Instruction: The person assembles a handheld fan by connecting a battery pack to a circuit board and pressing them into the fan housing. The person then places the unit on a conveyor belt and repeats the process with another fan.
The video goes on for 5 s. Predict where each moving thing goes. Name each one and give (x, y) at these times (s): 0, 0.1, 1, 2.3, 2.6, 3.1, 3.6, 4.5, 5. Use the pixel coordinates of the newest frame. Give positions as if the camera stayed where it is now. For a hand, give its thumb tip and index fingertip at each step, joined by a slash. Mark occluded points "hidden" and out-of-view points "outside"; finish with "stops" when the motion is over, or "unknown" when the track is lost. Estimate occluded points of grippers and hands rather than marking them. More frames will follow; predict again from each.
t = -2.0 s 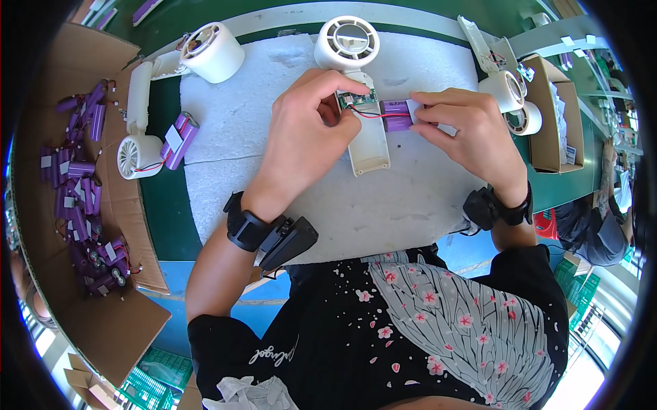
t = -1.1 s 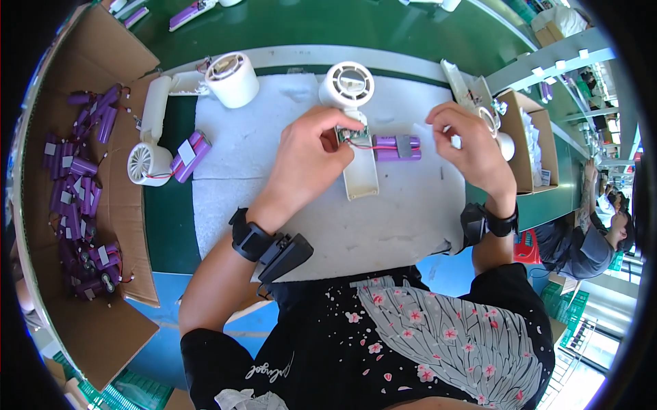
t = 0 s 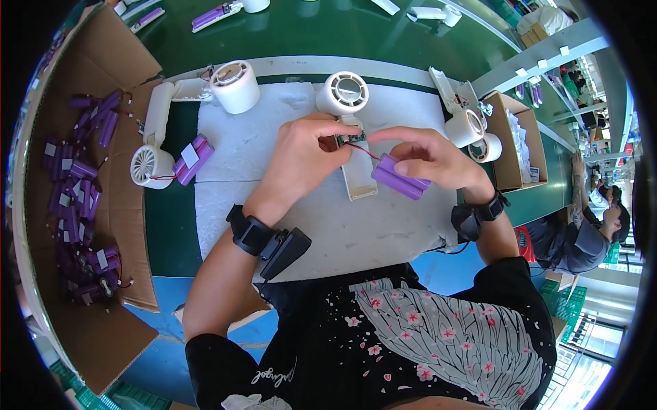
white handheld fan housing: (351, 128) (352, 128) (351, 131) (352, 131) (351, 133) (352, 129) (350, 136) (319, 58) (362, 3)
purple battery pack: (400, 177) (402, 173) (368, 178) (365, 173) (362, 172) (362, 168) (361, 176) (334, 82) (386, 15)
small green circuit board: (351, 137) (352, 138) (357, 142) (355, 140) (353, 144) (352, 140) (345, 149) hidden hidden
left hand: (347, 147)/(356, 130) (349, 149)/(356, 131) (349, 152)/(357, 134) (350, 148)/(360, 132) (352, 168)/(360, 137) (357, 169)/(358, 134) (348, 173)/(353, 140) (331, 132)/(321, 93) (319, 138)/(320, 124)
right hand: (401, 185)/(371, 143) (408, 189)/(372, 139) (378, 211)/(362, 156) (376, 204)/(378, 176) (372, 204)/(382, 177) (366, 203)/(366, 153) (362, 181)/(357, 150) (356, 108)/(342, 71) unknown

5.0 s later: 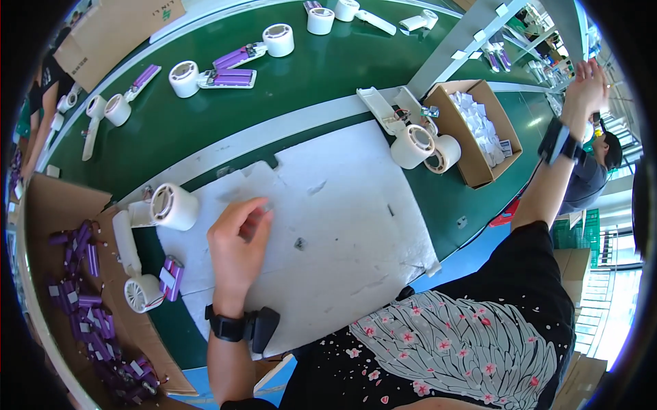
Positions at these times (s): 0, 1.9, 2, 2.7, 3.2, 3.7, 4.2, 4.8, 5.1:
white handheld fan housing: hidden hidden hidden (269, 186) (243, 184) (283, 157) (306, 220) (315, 217) (315, 217)
purple battery pack: (170, 278) (170, 278) (170, 278) (170, 278) (170, 278) (170, 278) (178, 278) (349, 195) (350, 178)
white handheld fan housing: hidden hidden hidden (204, 194) (178, 201) (178, 211) stops
white handheld fan housing: (165, 208) (165, 208) (165, 208) (162, 194) (147, 211) (149, 237) stops
left hand: (267, 218)/(262, 204) (255, 199)/(252, 202) (257, 199)/(253, 200) (193, 206)/(175, 183) (174, 214)/(155, 196) (173, 256)/(153, 238) (187, 289)/(169, 263) (320, 233)/(337, 207) (303, 241)/(296, 208)
right hand: (595, 66)/(595, 61) (550, 48)/(544, 39) (558, 58)/(553, 46) (213, 164)/(206, 169) (193, 202)/(198, 194) (222, 132)/(230, 131) (339, 238)/(344, 247) (341, 200)/(313, 171) (335, 196)/(324, 157)

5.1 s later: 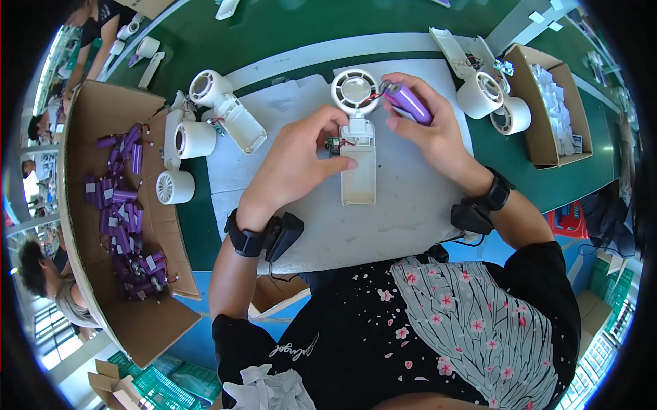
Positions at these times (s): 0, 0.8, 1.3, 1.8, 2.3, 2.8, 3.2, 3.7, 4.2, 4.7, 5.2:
purple battery pack: (408, 104) (385, 155) (383, 154) (388, 153) (404, 130) (403, 134) (399, 141) (397, 160) (400, 150) stops
small green circuit board: (334, 146) (351, 149) (347, 147) (351, 154) (342, 148) (350, 142) (348, 149) (348, 148) (341, 145) (342, 141) (341, 137)
left hand: (347, 162)/(347, 125) (354, 163)/(361, 144) (344, 159)/(358, 141) (354, 167)/(362, 148) (357, 161)/(355, 145) (353, 144)/(356, 139) (350, 148)/(355, 147) (349, 150)/(352, 141) (350, 156)/(355, 134) (347, 160)/(353, 128) (346, 155)/(348, 125)
right hand: (389, 120)/(385, 79) (379, 157)/(369, 136) (375, 158)/(365, 137) (379, 157)/(373, 144) (390, 131)/(383, 116) (377, 144)/(373, 133) (376, 150)/(369, 143) (369, 162)/(371, 157) (372, 152)/(363, 142) stops

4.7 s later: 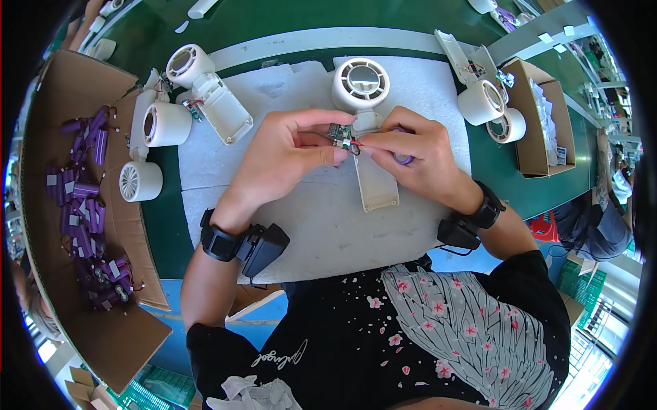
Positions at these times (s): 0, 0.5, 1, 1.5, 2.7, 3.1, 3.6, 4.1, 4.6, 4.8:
small green circuit board: (341, 135) (342, 131) (342, 131) (343, 134) (355, 131) (363, 130) (366, 128) (368, 128) (363, 127) (360, 129)
left hand: (343, 156)/(351, 122) (344, 151)/(347, 119) (343, 151)/(347, 121) (343, 153)/(346, 123) (340, 148)/(369, 114) (346, 146)/(361, 118) (345, 144)/(354, 122) (345, 147)/(356, 126) (348, 144)/(355, 113) (352, 149)/(354, 117)
right hand: (369, 153)/(361, 142) (373, 152)/(363, 140) (375, 152)/(363, 142) (377, 152)/(363, 143) (372, 156)/(372, 140) (370, 141)/(370, 116) (366, 143)/(368, 114) (368, 145)/(364, 114) (365, 139)/(365, 113) (366, 133)/(368, 116)

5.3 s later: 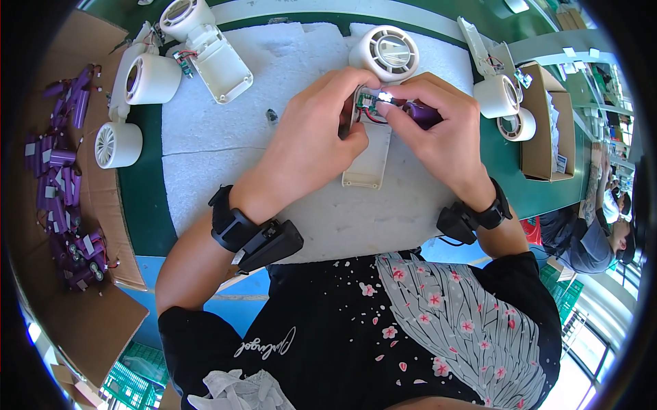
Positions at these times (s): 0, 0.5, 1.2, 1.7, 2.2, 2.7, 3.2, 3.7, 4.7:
white handheld fan housing: (374, 104) (376, 104) (377, 105) (378, 107) (378, 108) (378, 110) (380, 112) (368, 102) (357, 93)
purple battery pack: (422, 113) (422, 122) (421, 130) (419, 136) (419, 135) (416, 131) (423, 121) (422, 141) (402, 113)
small green circuit board: (374, 100) (376, 106) (378, 109) (378, 110) (378, 111) (378, 115) (377, 120) (370, 106) (355, 100)
left hand: (357, 125)/(372, 90) (358, 117)/(378, 85) (356, 122)/(377, 88) (358, 120)/(382, 87) (357, 116)/(380, 88) (354, 113)/(375, 97) (353, 118)/(383, 105) (342, 108)/(375, 95) (339, 112)/(363, 90)
right hand: (387, 107)/(390, 92) (390, 115)/(390, 97) (393, 118)/(391, 100) (397, 116)/(393, 100) (397, 116)/(392, 100) (391, 120)/(392, 106) (394, 117)/(405, 109) (407, 164)/(389, 102) (417, 130)/(417, 118)

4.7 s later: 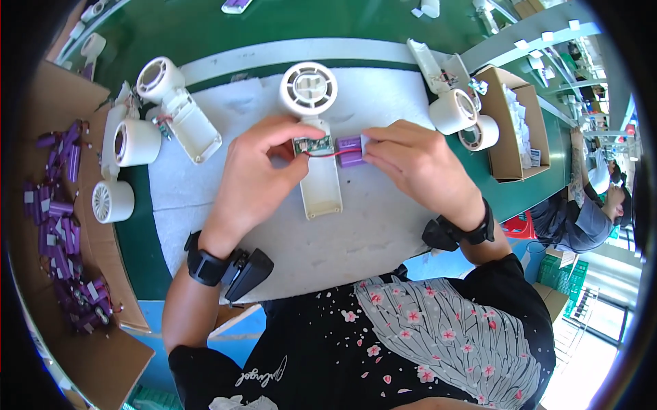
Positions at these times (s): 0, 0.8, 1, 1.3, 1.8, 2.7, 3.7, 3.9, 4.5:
white handheld fan housing: (314, 138) (315, 137) (316, 137) (312, 138) (301, 139) (289, 155) (318, 134) (328, 133) (333, 123)
purple battery pack: (356, 151) (358, 150) (356, 148) (355, 149) (368, 146) (368, 146) (368, 146) (368, 146) hidden
white handheld fan housing: hidden hidden hidden hidden hidden hidden (612, 139) (546, 61) (173, 131)
small green circuit board: (313, 145) (313, 143) (312, 143) (311, 143) (301, 143) (291, 161) (317, 141) (328, 140) hidden
white adhesive backing paper: (365, 146) (363, 143) (363, 141) (360, 139) (538, 117) hidden hidden hidden hidden
left hand: (301, 158)/(319, 135) (302, 156)/(321, 131) (303, 155)/(321, 131) (301, 153)/(317, 130) (288, 159)/(300, 136) (273, 181)/(286, 155) (304, 152)/(320, 130) (318, 150)/(333, 128) (320, 148)/(325, 125)
right hand: (376, 161)/(374, 150) (373, 160)/(378, 152) (373, 160)/(379, 155) (373, 159)/(379, 154) (530, 119)/(530, 119) (504, 40)/(504, 37) unknown

